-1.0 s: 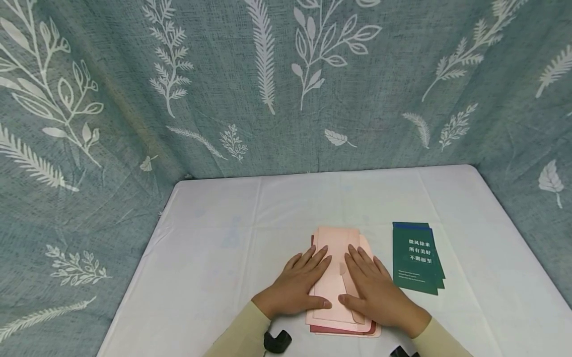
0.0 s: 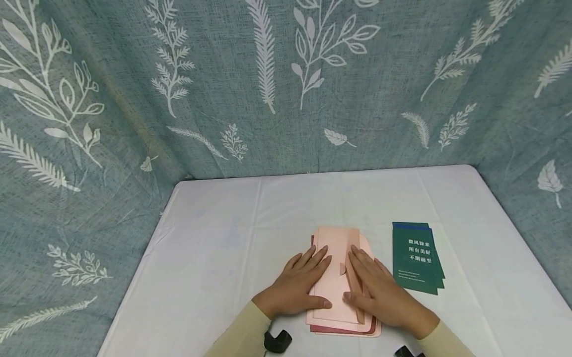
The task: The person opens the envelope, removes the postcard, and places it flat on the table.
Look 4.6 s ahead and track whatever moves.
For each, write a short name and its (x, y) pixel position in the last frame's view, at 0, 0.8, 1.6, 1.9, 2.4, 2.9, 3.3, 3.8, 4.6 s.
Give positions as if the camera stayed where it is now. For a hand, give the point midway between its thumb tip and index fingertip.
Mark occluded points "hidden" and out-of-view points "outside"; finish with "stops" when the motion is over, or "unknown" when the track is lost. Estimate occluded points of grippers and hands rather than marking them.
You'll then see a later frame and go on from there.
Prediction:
right hand: (333, 268) (342, 258) (350, 253) (353, 254) unknown

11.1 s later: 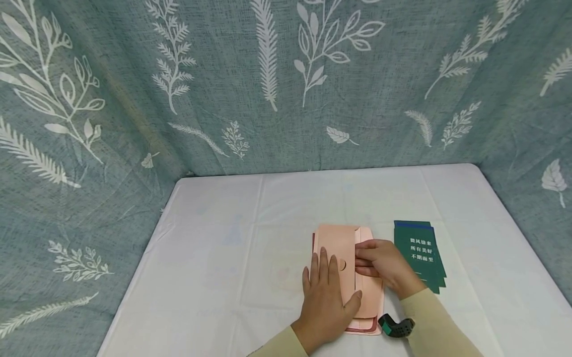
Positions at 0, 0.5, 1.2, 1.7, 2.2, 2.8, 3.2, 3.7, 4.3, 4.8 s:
green postcard with white text: hidden hidden (358, 261) (359, 262) (361, 260) (365, 258) (369, 257) (375, 256) (384, 254) (393, 248)
right hand: (341, 248) (341, 250) (346, 250) (347, 249) (354, 246) (359, 244) (364, 241) (371, 238) (379, 235) (390, 232)

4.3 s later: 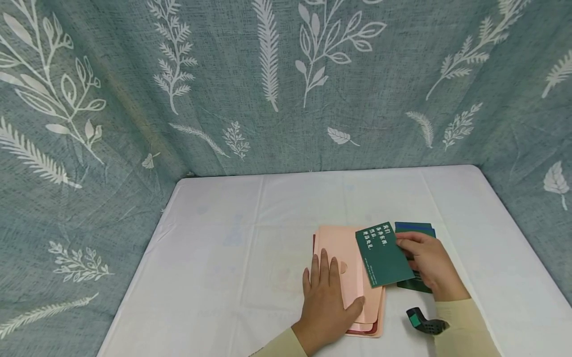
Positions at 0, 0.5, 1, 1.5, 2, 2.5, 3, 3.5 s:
green postcard with white text: (385, 255) (394, 249) (402, 245) (411, 244) stops
right hand: (380, 236) (391, 233) (402, 232) (411, 231) (416, 232) (422, 233) (429, 231) (422, 225)

